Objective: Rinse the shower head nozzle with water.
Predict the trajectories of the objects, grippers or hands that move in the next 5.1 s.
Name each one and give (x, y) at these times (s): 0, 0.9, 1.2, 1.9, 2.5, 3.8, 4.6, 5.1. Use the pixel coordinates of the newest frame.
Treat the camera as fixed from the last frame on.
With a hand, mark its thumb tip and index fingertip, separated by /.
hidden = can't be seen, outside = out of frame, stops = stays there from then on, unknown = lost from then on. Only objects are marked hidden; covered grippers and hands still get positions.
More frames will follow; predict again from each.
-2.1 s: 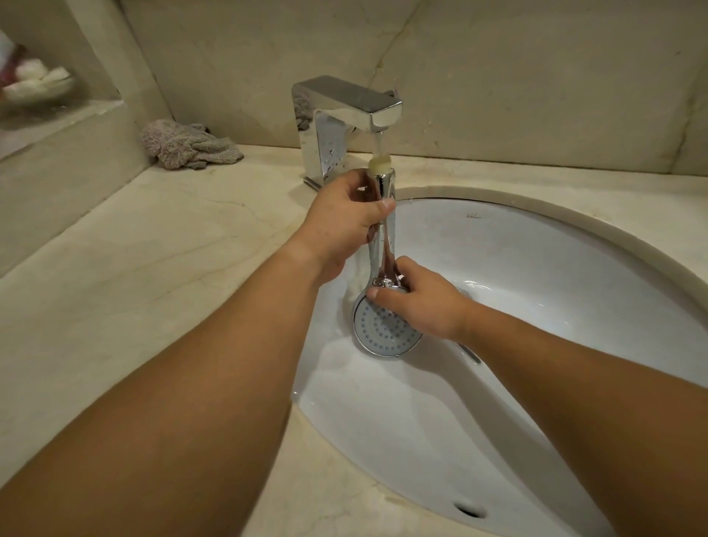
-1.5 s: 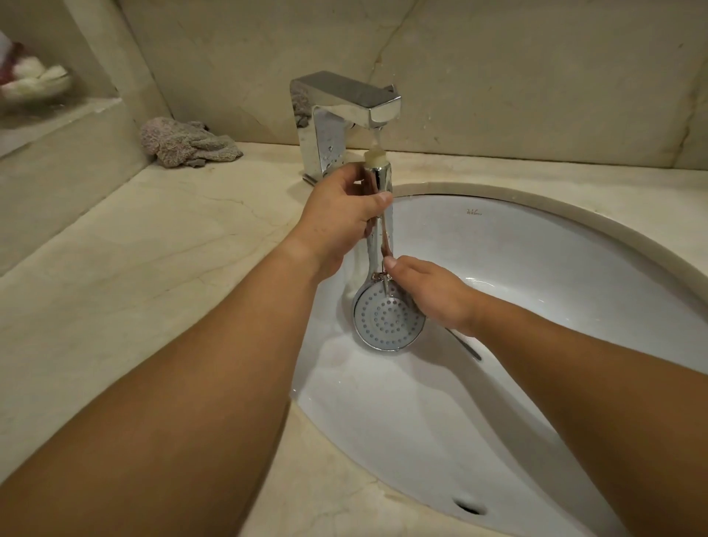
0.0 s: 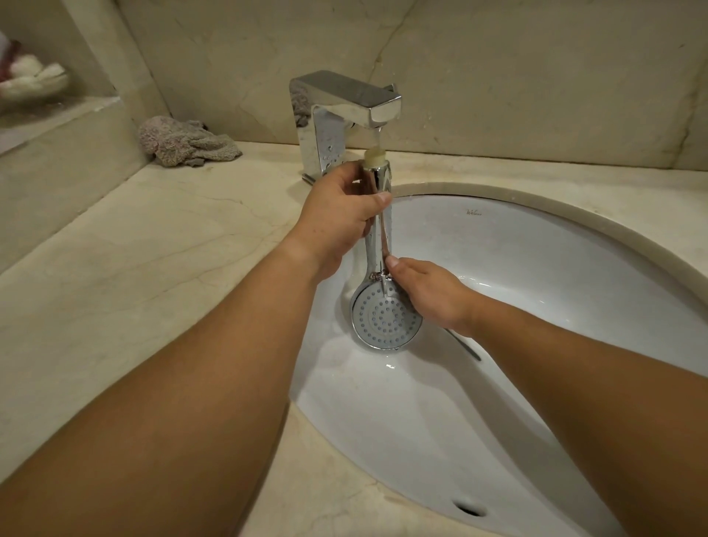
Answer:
chrome handheld shower head: (381, 271) (382, 272) (382, 271) (382, 272) (381, 272) (389, 251) (385, 241) (396, 243)
left hand: (386, 197)/(388, 176) (388, 198)/(388, 178) (387, 198)/(388, 176) (389, 198)/(387, 174) (378, 193)/(369, 151) (355, 227)/(342, 212) (396, 269)/(398, 266) (406, 274)/(403, 264)
right hand: (386, 251)/(375, 274) (386, 256)/(382, 284) (386, 256)/(380, 282) (386, 256)/(380, 283) (379, 264)/(386, 279) (398, 220)/(415, 228) (353, 222)/(390, 148) (419, 156)/(411, 156)

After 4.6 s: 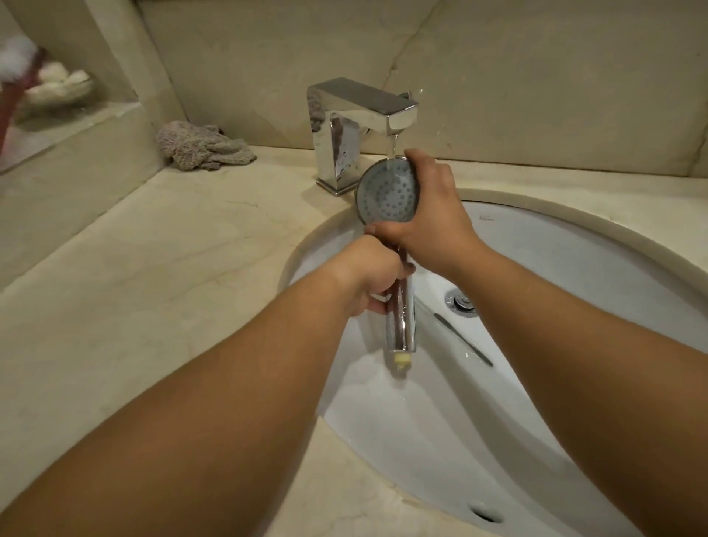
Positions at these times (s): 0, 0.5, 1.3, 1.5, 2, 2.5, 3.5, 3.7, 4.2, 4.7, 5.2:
chrome handheld shower head: (398, 246) (410, 248) (401, 246) (399, 236) (407, 241) (407, 243) (405, 236) (400, 233) (390, 241) (392, 239) (392, 226)
left hand: (409, 274)/(411, 271) (419, 279)/(416, 269) (414, 278)/(413, 269) (410, 274)/(409, 264) (422, 277)/(418, 261) (425, 278)/(418, 264) (397, 199)/(412, 208) (382, 187)/(392, 205) (398, 211)/(419, 231) (376, 182)/(416, 220) (374, 167)/(414, 194)
right hand: (367, 227)/(404, 154) (434, 163)/(425, 162) (392, 168)/(412, 163) (350, 182)/(409, 152) (418, 160)/(425, 161) (416, 142)/(423, 171) (421, 169)/(417, 172) (421, 150)/(415, 168) (418, 147)/(396, 180) (399, 167)/(416, 160) (453, 148)/(424, 176)

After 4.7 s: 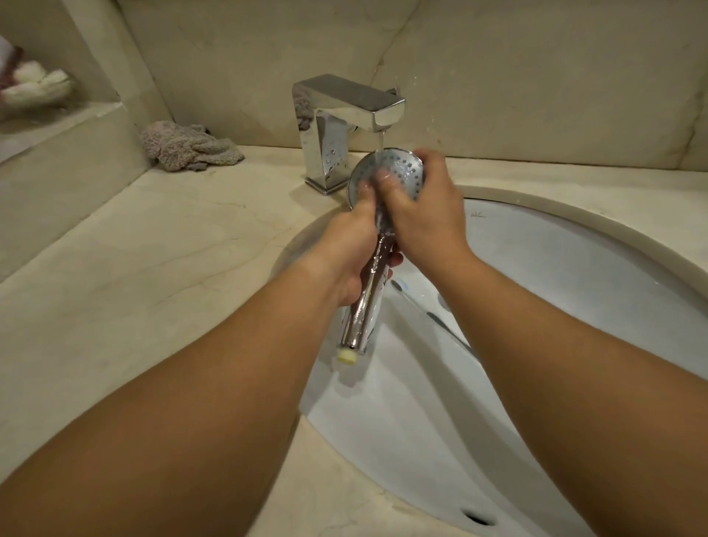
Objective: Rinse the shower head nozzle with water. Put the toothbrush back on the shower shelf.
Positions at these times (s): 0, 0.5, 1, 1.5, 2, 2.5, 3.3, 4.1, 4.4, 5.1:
chrome handheld shower head: (382, 238) (381, 225) (382, 227) (385, 233) (397, 238) (391, 229) (392, 239) (378, 240) (378, 236) (389, 239)
white and blue toothbrush: (437, 320) (437, 320) (437, 320) (437, 320) (437, 320) (437, 320) (437, 320) (437, 320) (437, 320) (446, 333)
left hand: (365, 180)/(406, 218) (361, 165)/(403, 191) (383, 174)/(399, 198) (380, 176)/(391, 199) (385, 190)/(398, 216) (356, 173)/(386, 203) (372, 177)/(390, 194) (368, 184)/(375, 190) (367, 180)/(373, 187) (407, 195)/(388, 208)
right hand: (387, 164)/(405, 158) (441, 145)/(413, 173) (398, 201)/(405, 188) (391, 209)/(401, 188) (405, 191)/(399, 216) (422, 168)/(404, 207) (389, 170)/(410, 175) (406, 89)/(381, 115) (407, 96)/(374, 122) (436, 324)/(448, 321)

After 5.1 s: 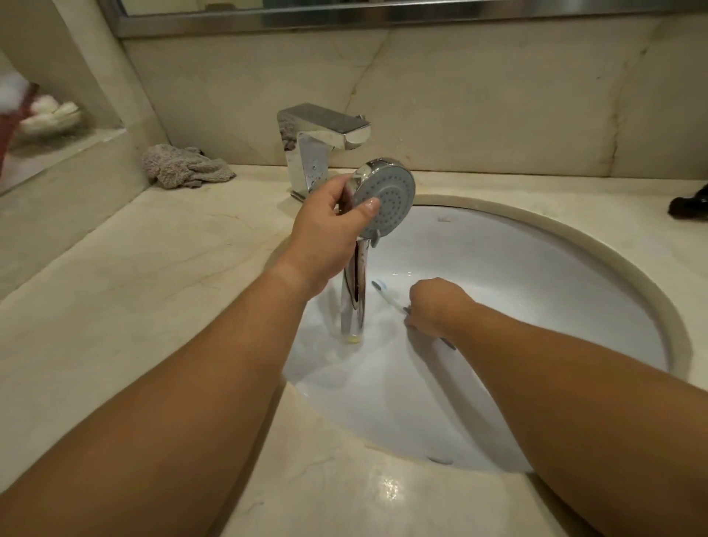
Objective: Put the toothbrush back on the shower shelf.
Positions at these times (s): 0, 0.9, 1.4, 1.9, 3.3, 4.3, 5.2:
chrome handheld shower head: (363, 238) (434, 122) (451, 221) (468, 181) (520, 120) (458, 239) outside
white and blue toothbrush: (413, 316) (515, 206) (532, 330) (660, 357) hidden outside hidden
left hand: (375, 201)/(361, 213) (422, 107)/(408, 65) (445, 215)/(443, 161) (433, 188)/(427, 120) (512, 102)/outside (420, 224)/(407, 171) outside
right hand: (412, 317)/(422, 314) (419, 206)/(429, 199) (437, 288)/(446, 269) (462, 268)/(477, 245) (513, 194)/(534, 162) (532, 294)/(550, 276) outside

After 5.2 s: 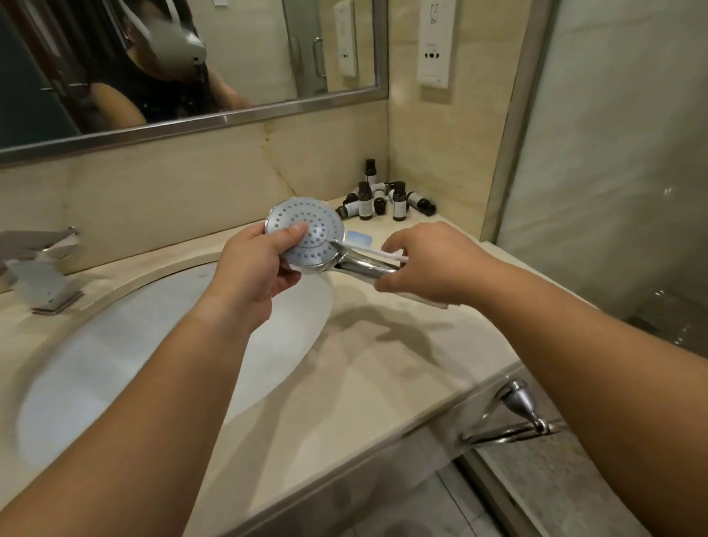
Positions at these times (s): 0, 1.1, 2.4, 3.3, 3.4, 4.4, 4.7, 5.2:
chrome handheld shower head: (335, 255) hidden hidden outside outside outside outside outside
white and blue toothbrush: (400, 259) hidden hidden hidden outside outside outside outside

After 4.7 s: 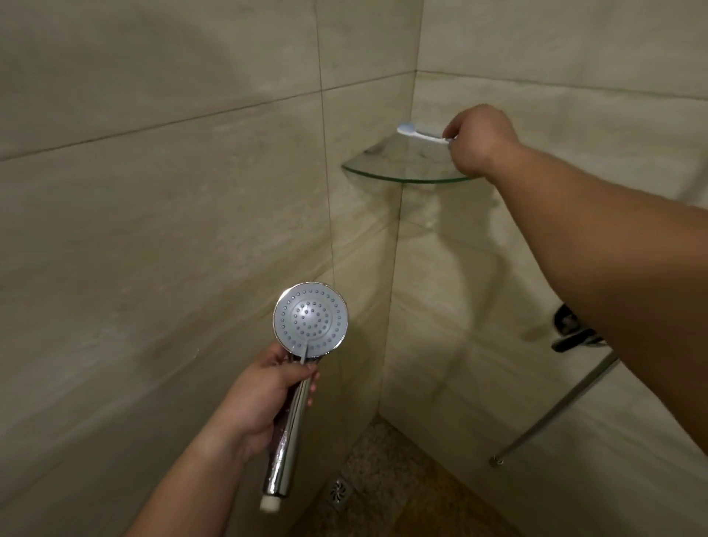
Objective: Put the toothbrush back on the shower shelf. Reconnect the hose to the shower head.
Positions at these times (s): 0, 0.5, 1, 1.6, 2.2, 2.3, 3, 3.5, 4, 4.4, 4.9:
chrome handheld shower head: (302, 371) (309, 337) (316, 329) (357, 334) (399, 356) (393, 358) (298, 273) (282, 260) (279, 270) (288, 256) (304, 243)
white and blue toothbrush: (448, 142) (427, 148) (424, 155) (451, 176) stops
flexible metal shower hose: (592, 379) (592, 379) (592, 379) (592, 379) (602, 351) (612, 362) outside hidden hidden hidden outside
left hand: (317, 370)/(318, 355) (324, 338)/(325, 324) (330, 328)/(332, 315) (369, 343)/(368, 326) (410, 364)/(402, 347) (406, 364)/(398, 346) (319, 273)/(315, 264) (302, 270)/(289, 253) (297, 277)/(275, 262) (307, 262)/(284, 249) (326, 244)/(302, 226)
right hand: (461, 144)/(446, 137) (437, 148)/(426, 143) (434, 146)/(428, 123) (475, 381)/(469, 378) (520, 464)/(523, 468) (510, 462)/(510, 467) (472, 389)/(454, 362) (426, 424)/(441, 411) (430, 413)/(440, 396) (433, 397)/(453, 395) (446, 367)/(428, 410)

